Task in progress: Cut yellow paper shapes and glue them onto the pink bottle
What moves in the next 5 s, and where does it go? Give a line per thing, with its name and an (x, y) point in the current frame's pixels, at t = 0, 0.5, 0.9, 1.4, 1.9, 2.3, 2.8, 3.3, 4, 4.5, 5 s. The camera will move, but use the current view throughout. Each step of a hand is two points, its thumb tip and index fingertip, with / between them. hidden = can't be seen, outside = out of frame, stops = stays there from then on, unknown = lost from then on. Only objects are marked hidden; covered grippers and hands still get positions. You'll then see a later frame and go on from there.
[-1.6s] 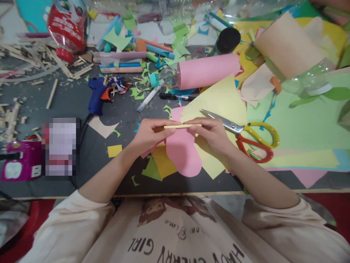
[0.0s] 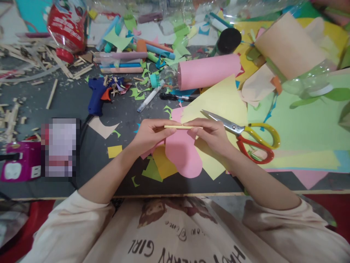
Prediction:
rounded pink paper piece with yellow stick: (181, 142) (181, 143) (180, 143) (181, 142) (181, 143) (181, 143) (184, 141) (180, 144) (155, 123) (163, 124) (161, 126)
left hand: (179, 130)/(180, 127) (179, 130)/(180, 128) (179, 129)/(179, 126) (180, 130)/(181, 125) (179, 131)/(182, 125) (179, 131)/(182, 124) (167, 117)/(173, 118) (178, 128)/(177, 122) (143, 96)/(144, 108) (158, 110)/(158, 112) (153, 111)/(154, 112)
right hand: (188, 130)/(183, 127) (193, 127)/(185, 126) (196, 122)/(191, 116) (192, 127)/(188, 127) (187, 129)/(187, 135) (187, 129)/(187, 135) (188, 126)/(192, 133) (183, 131)/(185, 135) (198, 117)/(201, 129) (198, 117)/(199, 124) (195, 122)/(197, 133)

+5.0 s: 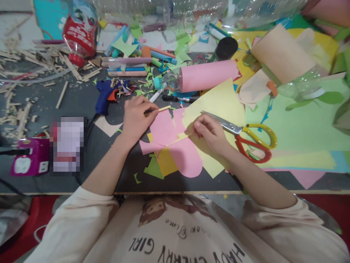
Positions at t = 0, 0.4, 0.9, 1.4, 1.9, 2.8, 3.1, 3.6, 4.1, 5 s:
rounded pink paper piece with yellow stick: (163, 126) (161, 124) (161, 124) (162, 123) (161, 121) (157, 116) (153, 108) stops
rounded pink paper piece with yellow stick: (186, 156) (186, 156) (188, 163) (196, 144) (182, 119) (176, 113) stops
bright yellow paper sheet: (166, 161) (166, 161) (166, 161) (166, 161) (166, 161) (168, 159) (171, 159) (193, 132) (237, 111) (187, 128)
left hand: (156, 111)/(157, 112) (155, 103)/(153, 111) (149, 100)/(144, 114) (161, 109)/(162, 112) (156, 108)/(165, 104) (165, 123)/(177, 115) (159, 120)/(174, 112) (162, 118)/(173, 110) (156, 112)/(167, 108) (161, 117)/(165, 106)
right hand: (195, 121)/(197, 131) (195, 123)/(203, 138) (182, 144)/(181, 148) (192, 125)/(193, 126) (203, 114)/(203, 103) (169, 170)/(168, 164) (172, 198)/(164, 178) (203, 116)/(206, 120) (240, 72)/(236, 79) (209, 113)/(202, 107)

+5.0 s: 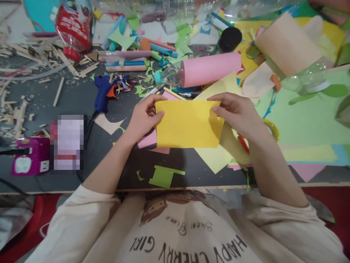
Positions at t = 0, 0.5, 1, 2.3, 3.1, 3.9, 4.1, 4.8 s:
bright yellow paper sheet: (189, 124) (183, 129) (180, 132) (180, 127) (174, 144) (178, 145) stops
left hand: (162, 113)/(166, 102) (162, 112)/(162, 108) (183, 143)/(191, 134) (156, 117)/(153, 99) (157, 124)/(165, 125) (179, 152)/(180, 132) stops
right hand: (211, 108)/(204, 103) (204, 119)/(196, 110) (200, 123)/(190, 115) (203, 140)/(205, 126) (189, 129)/(176, 118) (186, 136)/(178, 130) (187, 136)/(180, 131) (197, 122)/(191, 123)

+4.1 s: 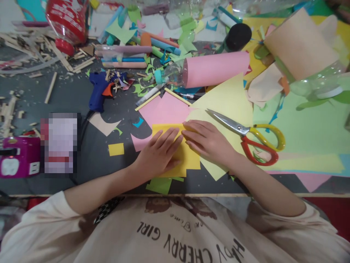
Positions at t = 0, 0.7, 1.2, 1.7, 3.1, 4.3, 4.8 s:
left hand: (179, 159)/(181, 136) (178, 157)/(181, 138) (177, 155)/(181, 139) (177, 156)/(181, 139) (177, 156)/(179, 139) (173, 147)/(177, 132) (173, 147)/(177, 132)
right hand: (188, 140)/(180, 134) (198, 126)/(193, 126) (197, 126)/(191, 130) (189, 137)/(180, 131) (185, 146)/(177, 142) (187, 142)/(181, 144) (187, 142)/(181, 142)

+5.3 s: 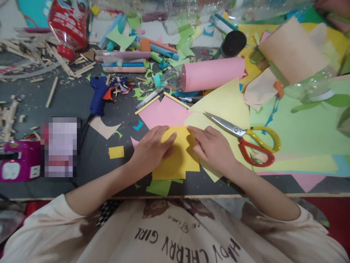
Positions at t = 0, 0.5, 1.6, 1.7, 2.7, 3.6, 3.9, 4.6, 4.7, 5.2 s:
bright yellow paper sheet: (176, 153) (172, 151) (167, 150) (166, 150) (189, 112) (192, 100) (180, 91) (168, 84) (170, 83) (175, 89)
scissors with red and yellow handles: (243, 134) (243, 134) (243, 134) (243, 134) (243, 134) (243, 135) (252, 142) (228, 163) (223, 164) (209, 158)
left hand: (170, 145)/(175, 136) (164, 135)/(161, 135) (152, 122)/(146, 130) (149, 121)/(146, 127) unknown
right hand: (196, 140)/(186, 130) (205, 135)/(199, 138) (190, 129)/(183, 130) (188, 131)/(182, 131) (228, 116)/(220, 112) (248, 146)/(240, 131) (252, 158)/(249, 142) (240, 188)/(219, 169) (234, 187)/(216, 169) (222, 173)/(206, 168)

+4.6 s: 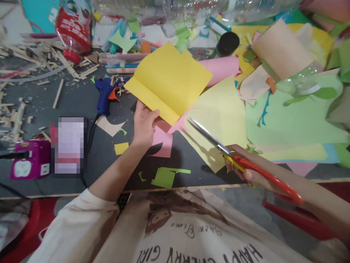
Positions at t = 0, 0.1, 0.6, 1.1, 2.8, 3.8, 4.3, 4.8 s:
bright yellow paper sheet: (169, 82) (171, 82) (176, 86) (176, 87) (185, 98) (186, 110) (192, 116) (192, 116)
scissors with red and yellow handles: (227, 153) (222, 154) (209, 148) (208, 147) (206, 150) (206, 155) (205, 154) (204, 154)
left hand: (161, 107)/(153, 95) (162, 108)/(153, 95) (165, 112)/(157, 99) (165, 110)/(158, 96) (175, 121)/(173, 105) (172, 118)/(171, 103) (179, 126)/(175, 100) (180, 122)/(177, 99)
right hand: (238, 173)/(219, 160) (233, 173)/(217, 160) (221, 159)/(207, 159) (218, 159)/(205, 158) (216, 162)/(196, 156) (218, 175)/(199, 163) (219, 171)/(196, 161) (211, 169)/(195, 159)

